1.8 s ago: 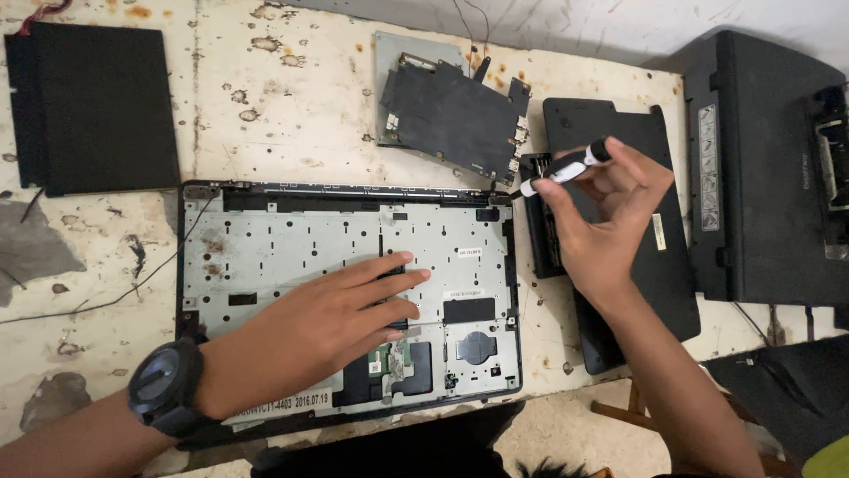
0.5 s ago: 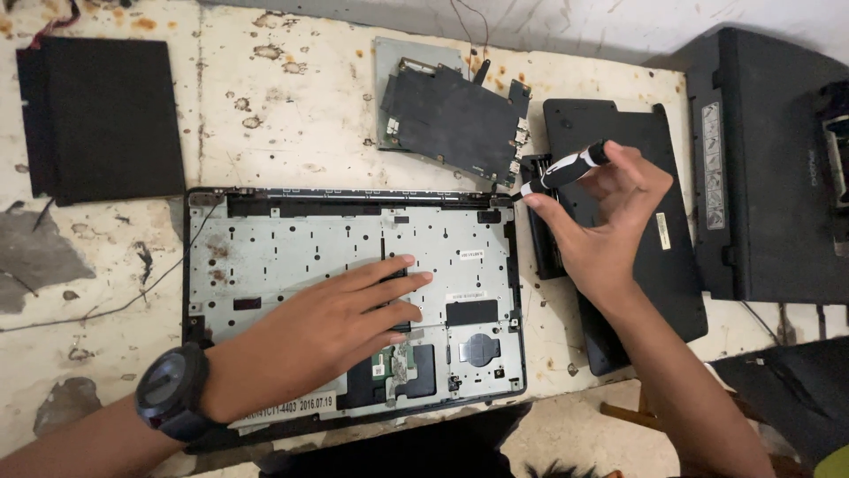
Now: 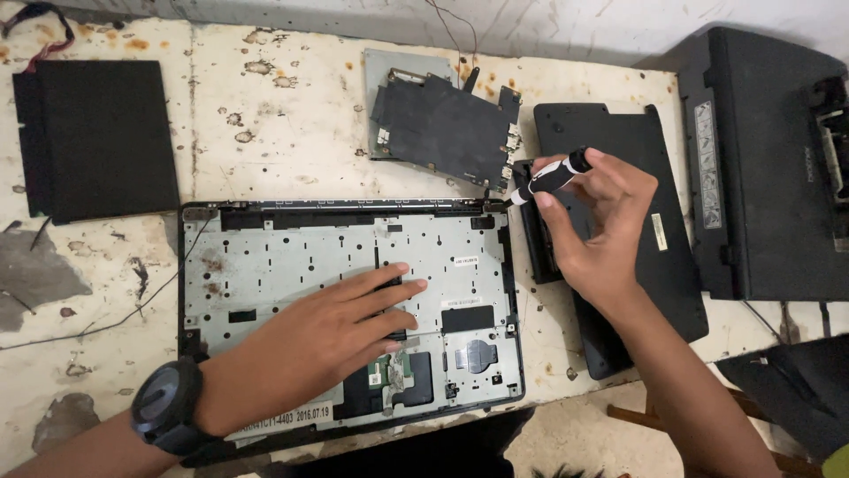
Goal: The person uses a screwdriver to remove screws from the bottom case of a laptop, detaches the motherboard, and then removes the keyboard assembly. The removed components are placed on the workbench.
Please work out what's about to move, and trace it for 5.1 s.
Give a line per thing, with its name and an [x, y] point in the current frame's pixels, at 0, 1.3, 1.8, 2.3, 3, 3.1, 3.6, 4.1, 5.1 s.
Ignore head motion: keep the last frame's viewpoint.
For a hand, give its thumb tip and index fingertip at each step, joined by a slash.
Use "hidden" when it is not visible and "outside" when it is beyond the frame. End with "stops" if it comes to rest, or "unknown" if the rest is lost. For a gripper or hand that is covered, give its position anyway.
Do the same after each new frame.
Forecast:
black and white screwdriver: [549, 177] [521, 340] [547, 332] [550, 320] [551, 330] [554, 330] [337, 208] [146, 166] [113, 180]
left hand: [398, 350]/[413, 326] [398, 337]/[414, 341] [375, 327]/[387, 325] [238, 159]/[234, 151] [311, 157]/[308, 140] [276, 149]/[276, 134] [176, 247]/[180, 214] [205, 262]/[177, 218] [204, 261]/[175, 199]
right hand: [540, 196]/[592, 163] [508, 346]/[578, 336] [547, 346]/[536, 315] [547, 301]/[518, 315] [600, 327]/[537, 324] [608, 322]/[544, 320] [355, 221]/[386, 189] [146, 181]/[158, 124] [137, 197]/[98, 147]

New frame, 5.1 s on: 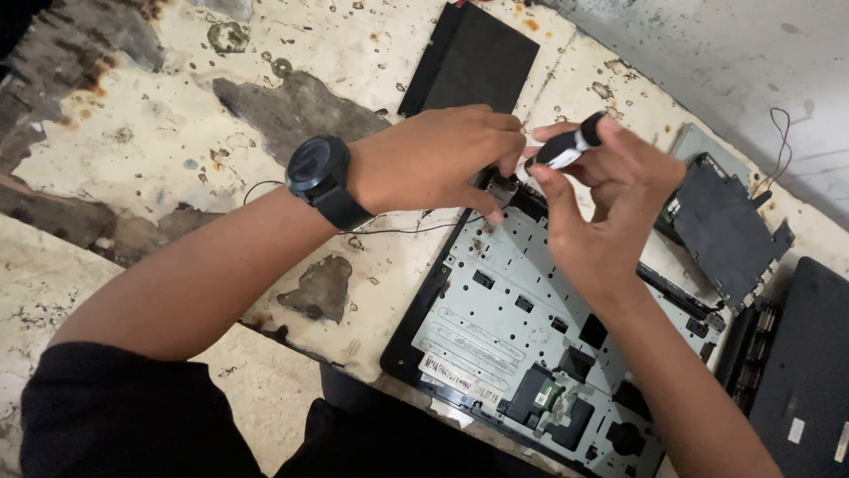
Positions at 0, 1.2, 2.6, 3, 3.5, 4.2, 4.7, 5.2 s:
black and white screwdriver: [562, 149] [570, 155] [581, 147] [570, 148] [560, 152] [569, 153] [572, 159] [560, 147]
left hand: [498, 226]/[518, 168] [552, 197]/[551, 147] [537, 183]/[539, 173] [546, 187]/[528, 177] [540, 189]/[534, 164] [542, 196]/[534, 178] [541, 192]/[538, 183] [521, 205]/[530, 161]
right hand: [543, 164]/[609, 130] [594, 157]/[607, 142] [559, 166]/[621, 118] [541, 164]/[600, 128] [537, 168]/[594, 130] [533, 165]/[602, 134] [533, 163]/[612, 136] [534, 167]/[593, 114]

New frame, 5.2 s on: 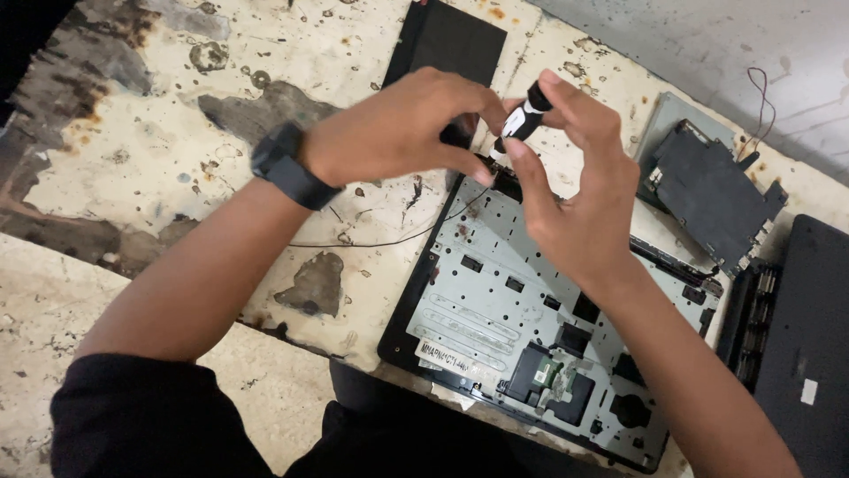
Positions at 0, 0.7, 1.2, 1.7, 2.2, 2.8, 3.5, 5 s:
black and white screwdriver: [521, 122] [611, 114] [782, 459] [661, 463] outside [679, 462] [660, 469] outside
silver metal keyboard backplate: [557, 319] [557, 319] [557, 319] [557, 319] [557, 319] [557, 319] [557, 319] [547, 366]
black laptop palmrest frame: [553, 320] [553, 320] [553, 320] [553, 320] [553, 320] [553, 320] [553, 320] [545, 368]
left hand: [494, 183]/[499, 140] [518, 181]/[518, 170] [523, 151]/[551, 134] [540, 150]/[575, 126] [506, 180]/[531, 163] [437, 409]/[475, 348] [434, 399]/[460, 345] [363, 411]/[399, 400]
right hand: [502, 145]/[546, 86] [573, 123]/[693, 77] [729, 443]/[731, 417] [693, 459]/[635, 446] outside outside/[650, 421] [587, 473]/[641, 435] outside/[625, 463]

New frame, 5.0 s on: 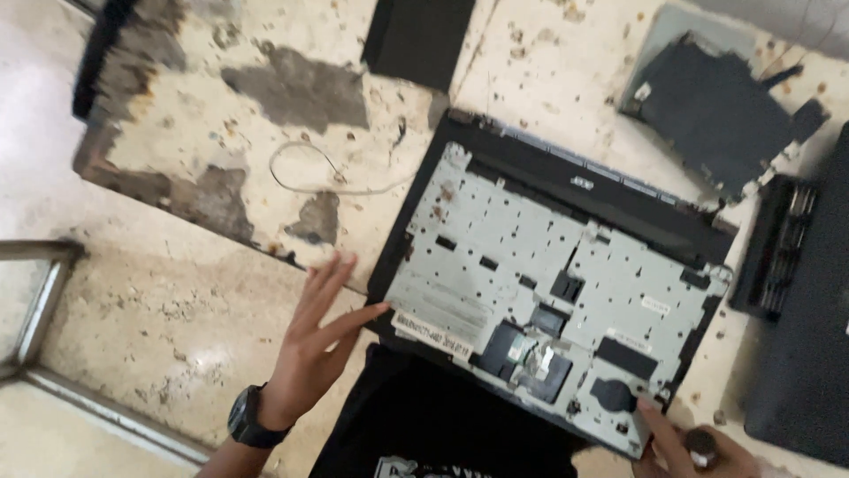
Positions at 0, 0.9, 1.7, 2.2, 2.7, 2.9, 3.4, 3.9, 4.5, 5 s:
black and white screwdriver: [700, 450] [588, 392] outside outside outside outside [848, 365] [807, 462] [650, 343] [632, 324]
silver metal keyboard backplate: [547, 295] [540, 296] [662, 143] [745, 203] [820, 256] [847, 276] [840, 272] [785, 295] stops
black laptop palmrest frame: [544, 297] [537, 298] [532, 287] [516, 304] [533, 301] [544, 311] [530, 276] [539, 267] stops
left hand: [359, 320]/[384, 306] [477, 377]/[494, 398] [473, 372]/[489, 350] [473, 376]/[471, 341] [483, 384]/[488, 334] [485, 393]/[494, 356] [482, 371]/[481, 392] [457, 471]/[474, 444] [532, 331]/[569, 297] [532, 320]/[562, 290]
right hand: [662, 447]/[646, 403] [548, 425]/[560, 401] outside unknown

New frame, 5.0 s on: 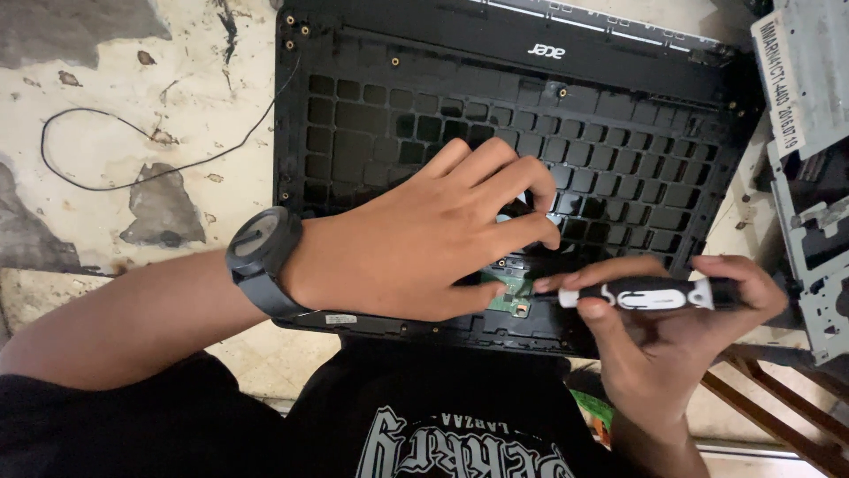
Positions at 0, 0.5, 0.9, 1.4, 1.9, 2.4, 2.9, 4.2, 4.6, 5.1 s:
black and white screwdriver: [645, 296] [636, 343] [625, 338] [636, 330] [631, 348] [605, 329] [606, 339] stops
left hand: [502, 290]/[536, 245] [502, 293]/[536, 246] [502, 293]/[536, 246] [501, 291]/[535, 246] [475, 276]/[538, 249] [466, 268]/[536, 247] stops
right hand: [585, 291]/[685, 274] [568, 325]/[636, 345] [565, 313]/[677, 325] [580, 309]/[695, 313] [560, 310]/[674, 340] [539, 297]/[652, 321] [534, 314]/[644, 312] [562, 341]/[577, 295] [539, 312]/[646, 341] [540, 323]/[575, 315]

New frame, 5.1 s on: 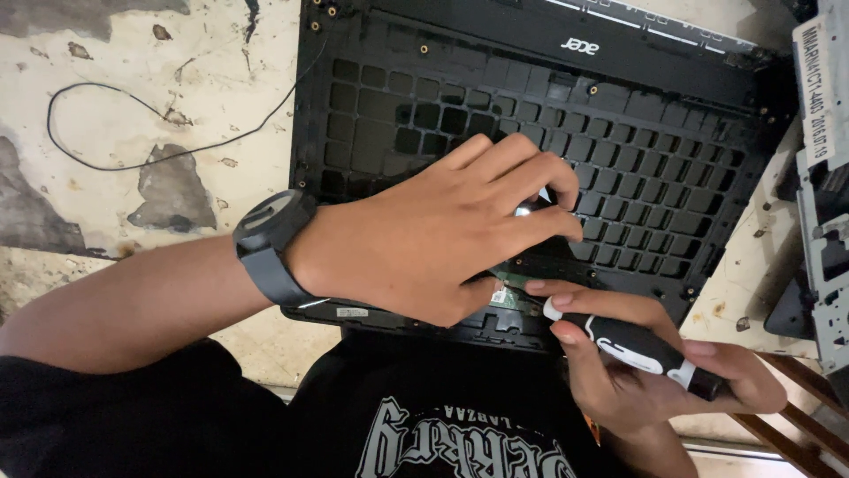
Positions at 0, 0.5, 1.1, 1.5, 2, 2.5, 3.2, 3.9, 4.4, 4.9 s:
right hand: [562, 323]/[601, 316] [564, 327]/[584, 292] [568, 306]/[684, 344] [567, 323]/[576, 307] [630, 336]/[572, 304] [561, 315]/[686, 354] [562, 328]/[657, 336] [571, 324]/[601, 320] [620, 335]/[589, 326] [560, 319]/[679, 357]

